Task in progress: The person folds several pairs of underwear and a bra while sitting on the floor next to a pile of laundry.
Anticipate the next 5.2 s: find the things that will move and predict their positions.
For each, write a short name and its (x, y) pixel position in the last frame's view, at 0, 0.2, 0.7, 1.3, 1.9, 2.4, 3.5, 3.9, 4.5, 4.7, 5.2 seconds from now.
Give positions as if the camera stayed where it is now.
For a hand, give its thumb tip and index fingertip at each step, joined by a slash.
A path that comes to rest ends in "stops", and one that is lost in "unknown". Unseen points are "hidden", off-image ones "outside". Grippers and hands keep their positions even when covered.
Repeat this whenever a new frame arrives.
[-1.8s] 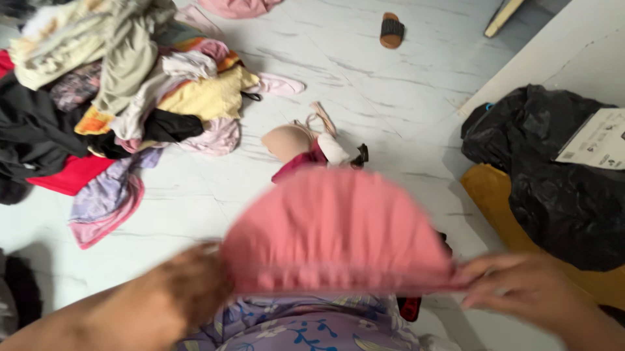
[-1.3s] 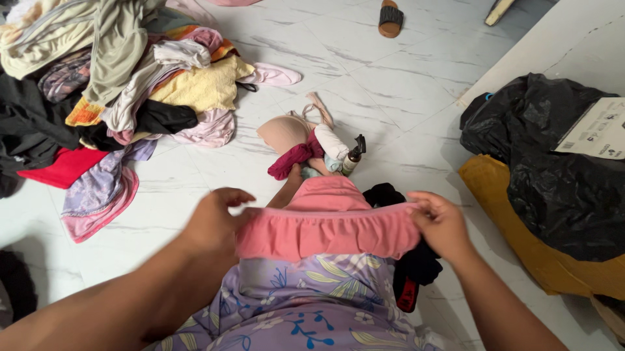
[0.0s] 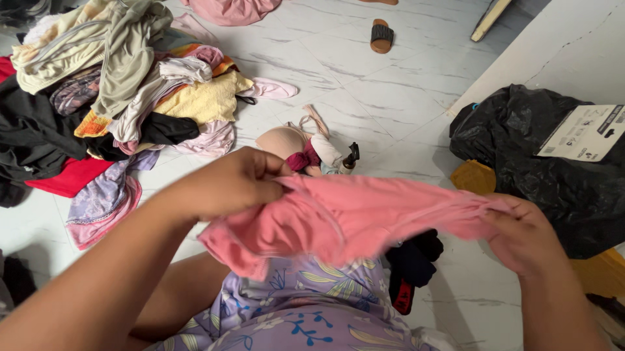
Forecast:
coral pink underwear: (347, 216) (342, 235) (325, 230) (315, 232) (346, 257) (350, 232) (341, 221) (338, 216) (348, 218) (348, 210) (359, 213)
left hand: (281, 195)/(293, 195) (289, 204)/(288, 195) (355, 297)/(365, 290) (260, 203)/(253, 206) (341, 241)/(359, 203) (343, 254)/(347, 248) (338, 241)/(330, 246) (332, 272)/(337, 259) (339, 219)/(332, 221) (344, 234)/(347, 227) (348, 221)/(344, 206)
right hand: (481, 219)/(474, 211) (446, 222)/(442, 217) (378, 208)/(369, 193) (324, 260)/(323, 219) (354, 242)/(361, 237) (364, 237)/(358, 235) (351, 249)/(353, 238) (353, 247)/(352, 240) (352, 238)/(353, 226) (353, 224)/(352, 218) (356, 226)/(360, 213)

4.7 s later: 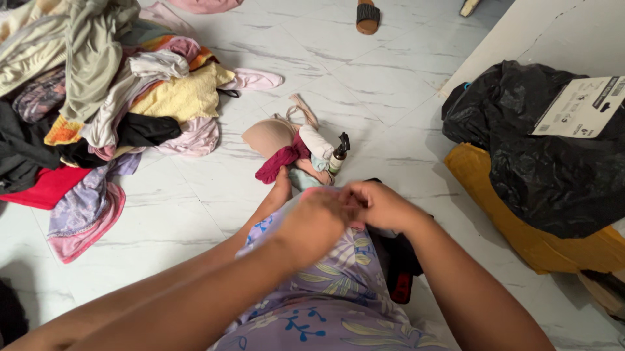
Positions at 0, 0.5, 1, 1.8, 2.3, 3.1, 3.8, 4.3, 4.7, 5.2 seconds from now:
coral pink underwear: (337, 200) (349, 202) (306, 162) (327, 174) (327, 175) (326, 187) (342, 205) (293, 152) (285, 121) hidden
pale pink underwear: (193, 137) (193, 137) (193, 137) (193, 137) (193, 137) (193, 137) (193, 137) (193, 137) (193, 137) (214, 100)
left hand: (334, 224)/(337, 217) (339, 210)/(334, 195) (312, 167)/(318, 163) (317, 165)/(315, 154) (304, 165)/(303, 160) (311, 182)/(318, 197) (314, 181)/(323, 198) (257, 186)/(251, 189) (192, 158)/(190, 146) (183, 85)/(198, 65)
right hand: (344, 214)/(343, 208) (346, 215)/(350, 202) (322, 214)/(337, 182) (359, 155)/(349, 154) (360, 158)/(355, 147) (347, 163)/(334, 146) (360, 183)/(329, 161) (284, 116)/(279, 114) (249, 155)/(246, 115) (247, 150)/(237, 129)

